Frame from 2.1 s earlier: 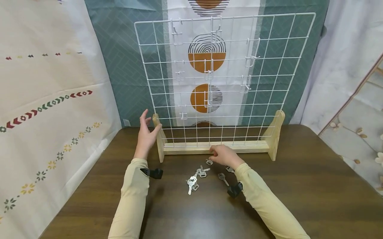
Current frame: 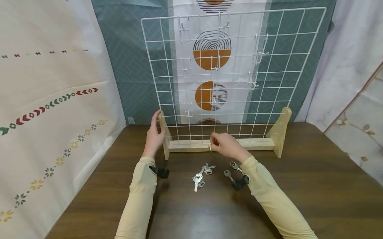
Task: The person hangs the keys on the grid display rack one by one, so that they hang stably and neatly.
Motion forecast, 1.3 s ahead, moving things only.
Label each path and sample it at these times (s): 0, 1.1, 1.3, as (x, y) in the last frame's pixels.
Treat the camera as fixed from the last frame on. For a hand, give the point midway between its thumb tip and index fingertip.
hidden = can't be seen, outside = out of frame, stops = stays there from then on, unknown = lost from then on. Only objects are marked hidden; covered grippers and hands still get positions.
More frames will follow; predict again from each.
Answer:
silver key with ring: (211, 147) (210, 100) (210, 85)
right hand: (211, 146) (209, 93) (206, 74)

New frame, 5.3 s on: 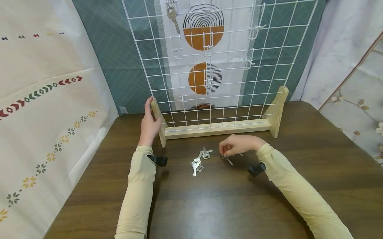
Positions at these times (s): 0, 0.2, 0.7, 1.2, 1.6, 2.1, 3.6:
silver key with ring: (227, 159) (229, 159) (228, 158) (228, 158) (228, 155) (230, 149) (219, 15)
right hand: (222, 156) (226, 158) (228, 157) (226, 154) (226, 148) (226, 143) outside

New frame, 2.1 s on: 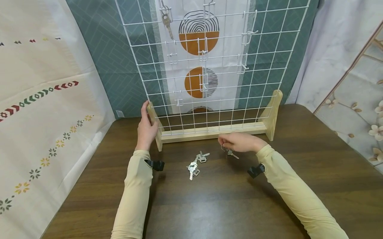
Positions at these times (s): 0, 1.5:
silver key with ring: (226, 152) (211, 21)
right hand: (221, 146) (209, 5)

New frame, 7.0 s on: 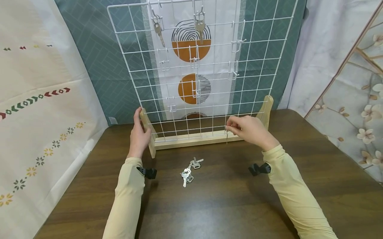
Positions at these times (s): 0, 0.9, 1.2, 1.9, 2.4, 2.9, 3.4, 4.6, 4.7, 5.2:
silver key with ring: (227, 135) (240, 63) (245, 48) (245, 53) (237, 50) stops
right hand: (226, 129) (240, 53) (246, 31) (245, 35) (244, 38) (233, 66) (216, 108) (200, 164) stops

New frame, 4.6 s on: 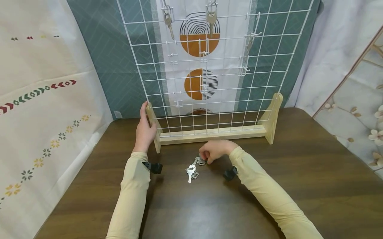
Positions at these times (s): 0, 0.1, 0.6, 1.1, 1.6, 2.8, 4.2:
silver key with ring: (201, 162) (202, 162) (202, 164) (202, 165) (206, 154) (220, 120) (207, 64)
right hand: (205, 161) (206, 161) (206, 164) (206, 166) (204, 151) (218, 112) (202, 51)

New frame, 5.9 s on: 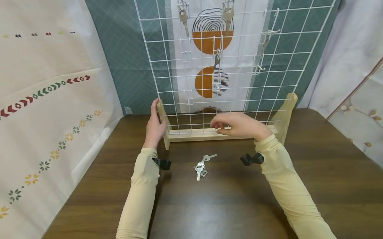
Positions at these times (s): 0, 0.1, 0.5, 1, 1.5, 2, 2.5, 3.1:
silver key with ring: (199, 171) (199, 171) (199, 171) (198, 172) (200, 166) (197, 156) (199, 114) (192, 69)
right hand: (213, 130) (212, 134) (202, 153) (201, 169) (200, 160) (196, 149) (199, 106) (192, 54)

